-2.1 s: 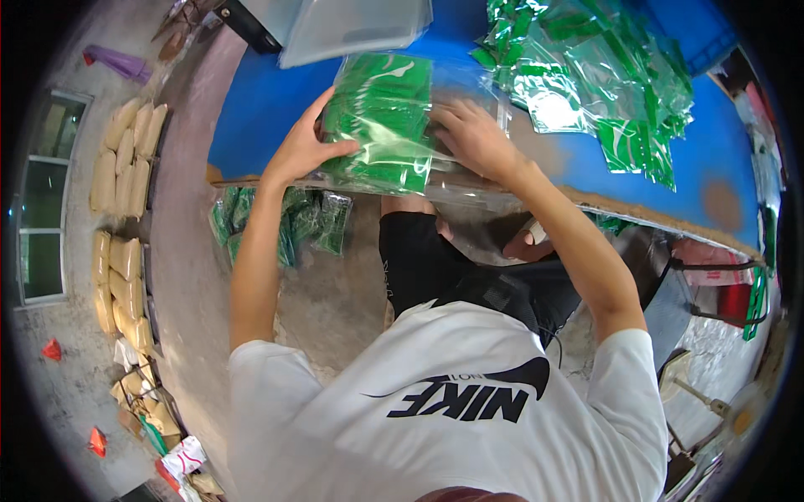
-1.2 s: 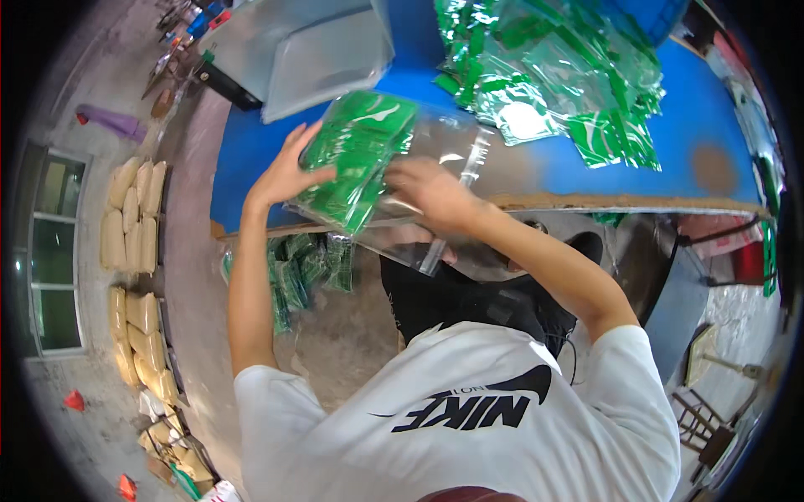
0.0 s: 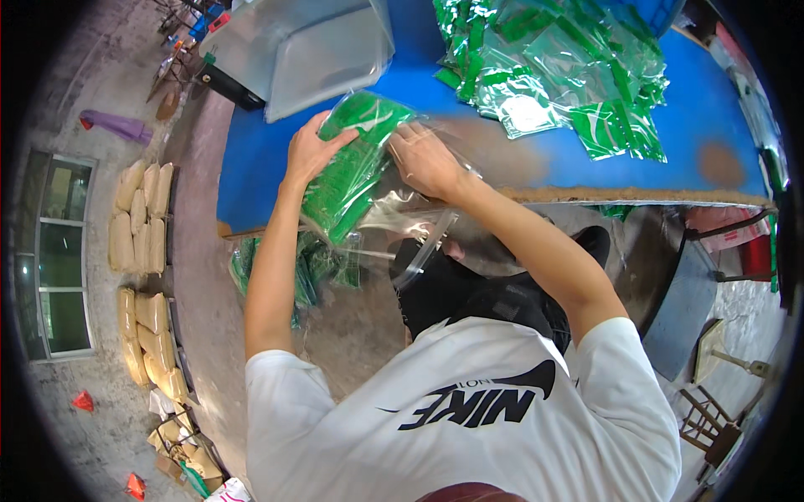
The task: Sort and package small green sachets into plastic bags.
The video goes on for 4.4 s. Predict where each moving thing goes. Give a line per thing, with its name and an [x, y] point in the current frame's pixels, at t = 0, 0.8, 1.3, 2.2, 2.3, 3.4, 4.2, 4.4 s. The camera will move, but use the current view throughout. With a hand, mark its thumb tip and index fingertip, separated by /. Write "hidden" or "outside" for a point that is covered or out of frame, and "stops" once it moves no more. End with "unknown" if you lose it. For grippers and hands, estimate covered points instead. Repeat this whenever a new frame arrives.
large clear plastic bag of green sachets: [377, 182] [372, 172] [375, 154] [319, 165] [317, 161] stops
stack of green sachets: hidden hidden hidden hidden hidden [422, 211] [425, 242] [425, 237]
left hand: [354, 133]/[332, 116] [341, 160]/[324, 127] [371, 145]/[360, 111] [334, 170]/[341, 142] [328, 162]/[337, 136] [438, 223]/[439, 212] [435, 261]/[432, 241] [432, 253]/[434, 234]
right hand: [399, 159]/[396, 149] [369, 210]/[358, 192] [364, 241]/[346, 222] [492, 133]/[506, 83] [496, 130]/[509, 82] [466, 237]/[452, 190] [449, 179]/[438, 157] [449, 189]/[436, 168]

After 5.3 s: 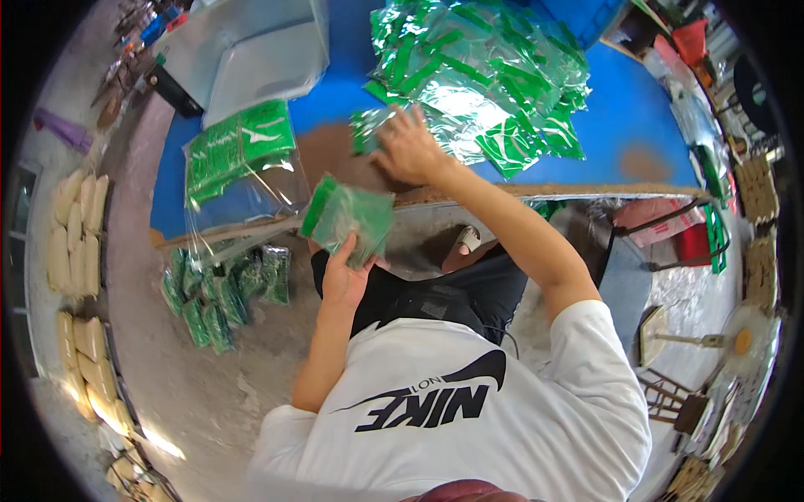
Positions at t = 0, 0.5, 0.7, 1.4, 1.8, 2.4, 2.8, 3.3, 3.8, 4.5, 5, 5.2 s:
stack of green sachets: [348, 220] [351, 227] [368, 218] [364, 212] [356, 222] [344, 222] [342, 216] [324, 248] [323, 241] [361, 217] [330, 230] [351, 232]
green and clear sachet: hidden hidden hidden hidden hidden hidden [374, 158] [345, 134] [353, 173] hidden hidden hidden
left hand: [348, 239]/[350, 227] [360, 245]/[363, 228] [370, 238]/[372, 224] [367, 237]/[369, 217] [361, 244]/[364, 224] [352, 240]/[353, 221] [346, 235]/[354, 221] [331, 276]/[330, 251] [324, 275]/[336, 247] [365, 248]/[367, 226] [330, 264]/[332, 240] [341, 257]/[343, 236]
right hand: [372, 155]/[376, 136] [419, 166]/[426, 144] [385, 195]/[385, 175] [419, 173]/[416, 171] [397, 168]/[396, 151] [419, 139]/[430, 115] [394, 193]/[397, 183] [342, 203]/[337, 163] [379, 198]/[385, 186] [422, 208]/[422, 185] [398, 204]/[405, 181] [443, 160]/[440, 142]

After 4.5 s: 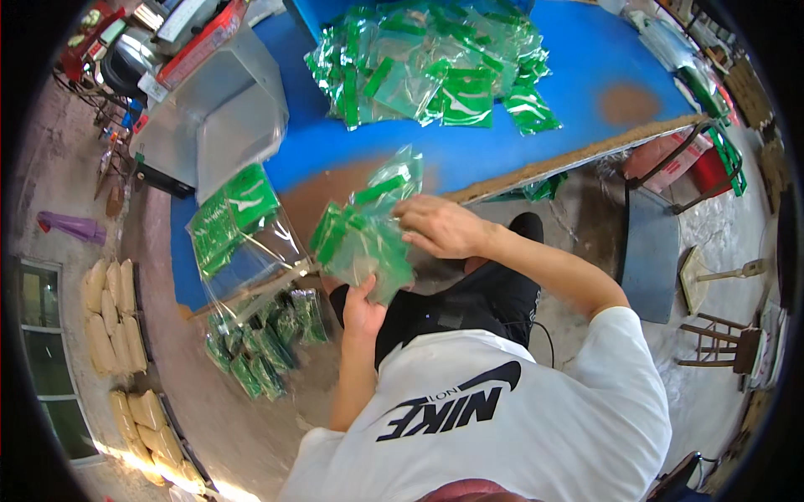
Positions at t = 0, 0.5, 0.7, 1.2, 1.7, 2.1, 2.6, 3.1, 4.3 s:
stack of green sachets: [362, 248] [336, 268] [355, 265] [374, 244] [352, 247] [359, 256] [363, 240] [358, 248] [364, 248]
left hand: [370, 277]/[370, 255] [343, 299]/[342, 276] [350, 291]/[349, 270] [381, 271]/[375, 247] [361, 276]/[364, 255] [364, 289]/[366, 264] [366, 273]/[376, 249] [358, 270]/[369, 252] [365, 278]/[376, 251]
right hand: [412, 226]/[407, 204] [390, 229]/[390, 205] [418, 175]/[409, 159] [412, 200]/[395, 184] [398, 184]/[380, 167] [440, 166]/[448, 127] [425, 141]/[442, 130] [396, 268]/[381, 251] [435, 207]/[428, 177]

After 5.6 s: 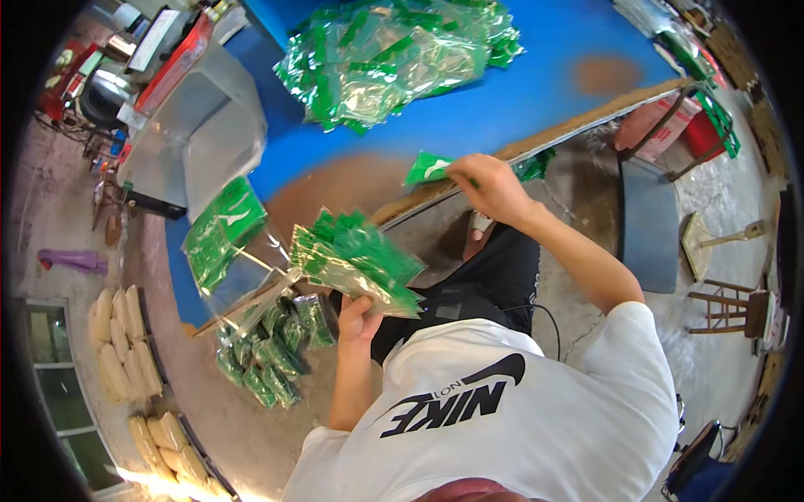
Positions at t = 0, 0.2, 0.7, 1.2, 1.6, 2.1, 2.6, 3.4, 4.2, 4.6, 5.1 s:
stack of green sachets: [356, 261] [351, 257] [342, 252] [331, 262] [346, 273] [344, 261] [334, 272] [319, 184] [313, 191] [317, 171] [326, 186]
green and clear sachet: [433, 169] [442, 217] hidden hidden hidden hidden hidden hidden hidden hidden hidden
left hand: [361, 303]/[360, 268] [367, 307]/[359, 265] [350, 296]/[349, 266] [337, 295]/[341, 267] [354, 303]/[352, 275] [353, 287]/[357, 264] [343, 306]/[340, 279] [336, 222]/[299, 186] [336, 214]/[298, 179] [324, 212]/[288, 190] [344, 223]/[273, 188]
right hand: [455, 183]/[454, 170] [431, 189]/[428, 188] [370, 116]/[380, 77] [378, 230]/[362, 200] [375, 198]/[366, 169] [364, 192]/[353, 179] [348, 201]/[342, 162] [344, 216]/[330, 151] [329, 215]/[321, 157] [316, 205]/[320, 160] [343, 202]/[341, 154]

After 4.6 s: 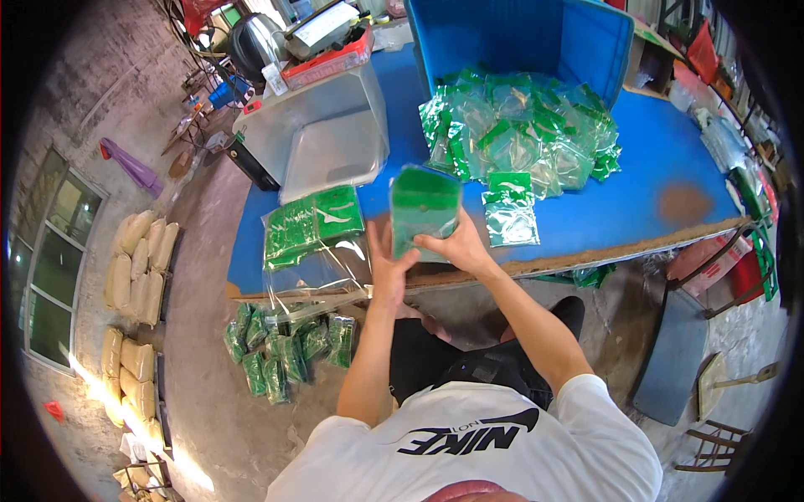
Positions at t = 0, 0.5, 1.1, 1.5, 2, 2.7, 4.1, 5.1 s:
large clear plastic bag of green sachets: [315, 241] [315, 241] [315, 241] [315, 241] [315, 241] [316, 240] [388, 256] [406, 256]
stack of green sachets: [425, 213] [426, 229] [420, 240] [442, 276] [423, 312] [361, 308] [400, 241] hidden
left hand: [419, 251]/[391, 218] [428, 266]/[379, 210] [429, 265]/[403, 229] [428, 287]/[393, 240] [395, 301]/[377, 279] [305, 254]/[301, 248] [399, 229]/[383, 213] [374, 237]/[367, 216]
right hand: [414, 242]/[428, 204] [436, 249]/[447, 207] [426, 261]/[409, 188] [443, 294]/[442, 251] [422, 325]/[419, 285] [351, 295]/[354, 283] [417, 227]/[391, 231] [418, 211]/[432, 223]

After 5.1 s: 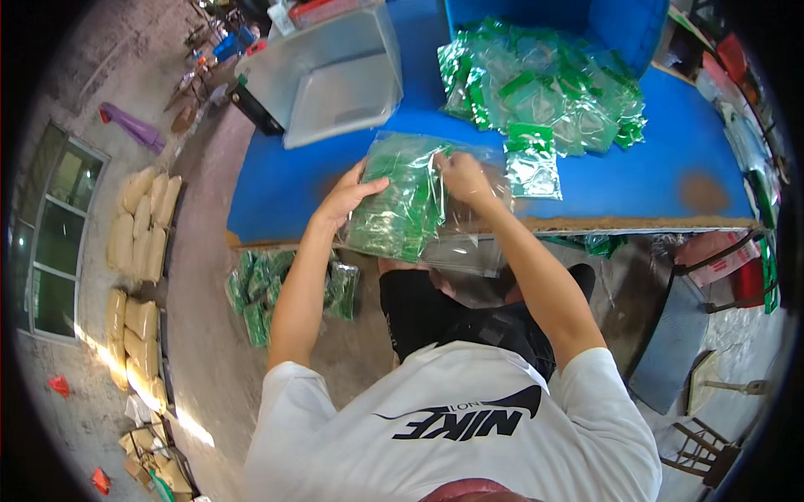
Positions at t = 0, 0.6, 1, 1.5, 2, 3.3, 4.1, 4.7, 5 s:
large clear plastic bag of green sachets: [421, 203] [422, 200] [427, 204] [429, 206] [431, 210] [427, 197] [349, 184] stops
small bunch of green sachets: hidden hidden hidden hidden hidden hidden [480, 205] [441, 257] [459, 237]
green and clear sachet: [533, 161] [533, 161] [533, 161] [533, 161] [533, 161] [533, 161] [533, 161] [504, 215] hidden
left hand: [388, 180]/[381, 158] [372, 171]/[370, 160] [378, 193]/[374, 166] [390, 179]/[379, 152] [390, 170]/[383, 144] [416, 174]/[408, 129] [435, 247]/[447, 249] [453, 263]/[446, 240] [462, 265]/[452, 240]
right hand: [437, 156]/[450, 171] [449, 162]/[453, 168] [445, 191]/[445, 201] [445, 160]/[448, 168] [462, 202]/[466, 174] [424, 287]/[409, 273] [495, 251]/[495, 217] [513, 231]/[508, 215] [532, 124]/[538, 98]

